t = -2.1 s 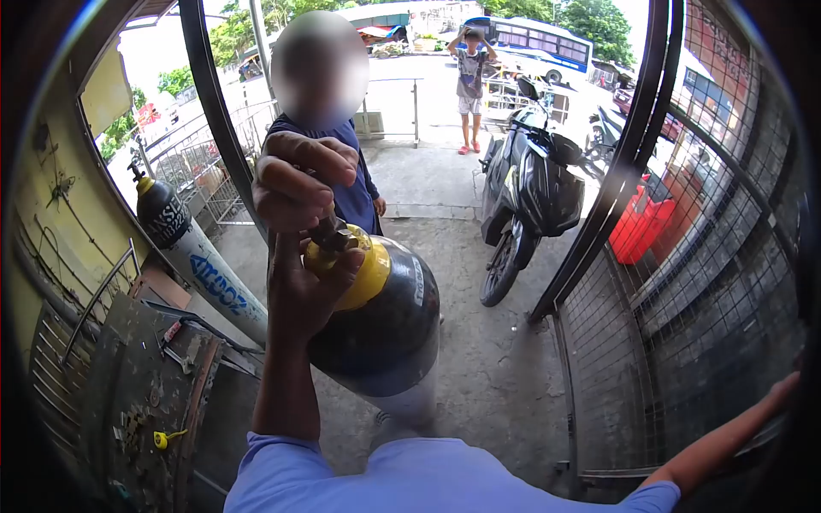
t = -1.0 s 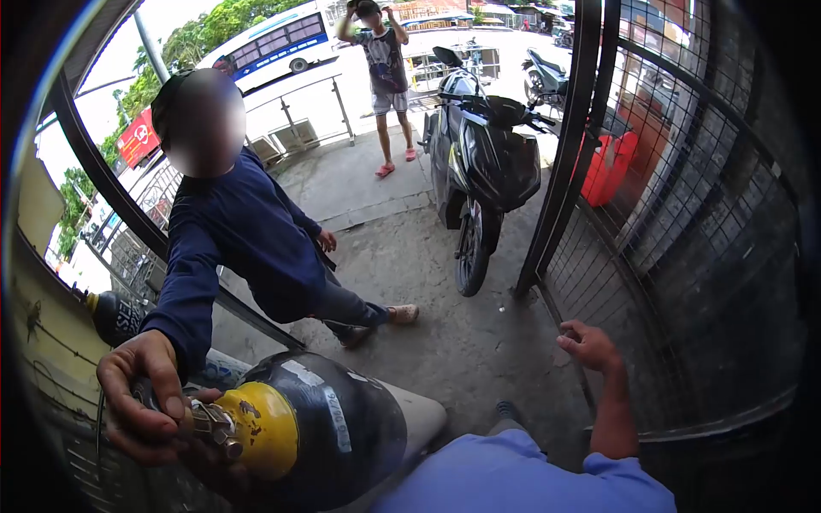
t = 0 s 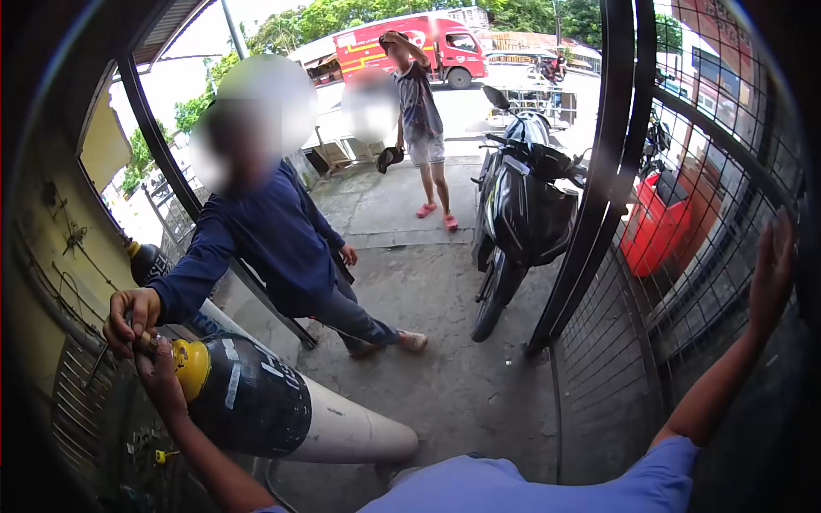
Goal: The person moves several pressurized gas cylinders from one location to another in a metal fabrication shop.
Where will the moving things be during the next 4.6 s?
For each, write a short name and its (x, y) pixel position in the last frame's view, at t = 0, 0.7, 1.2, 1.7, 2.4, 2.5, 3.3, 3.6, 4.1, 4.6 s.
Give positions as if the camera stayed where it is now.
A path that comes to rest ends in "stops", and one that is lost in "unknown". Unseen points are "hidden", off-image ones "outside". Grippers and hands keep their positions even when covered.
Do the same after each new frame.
gray argon cylinder with black shoulder and yellow neck: (285, 413) (270, 423) (272, 425) (273, 427) (276, 425) (277, 424) (284, 426) (287, 424) (275, 429) (267, 432)

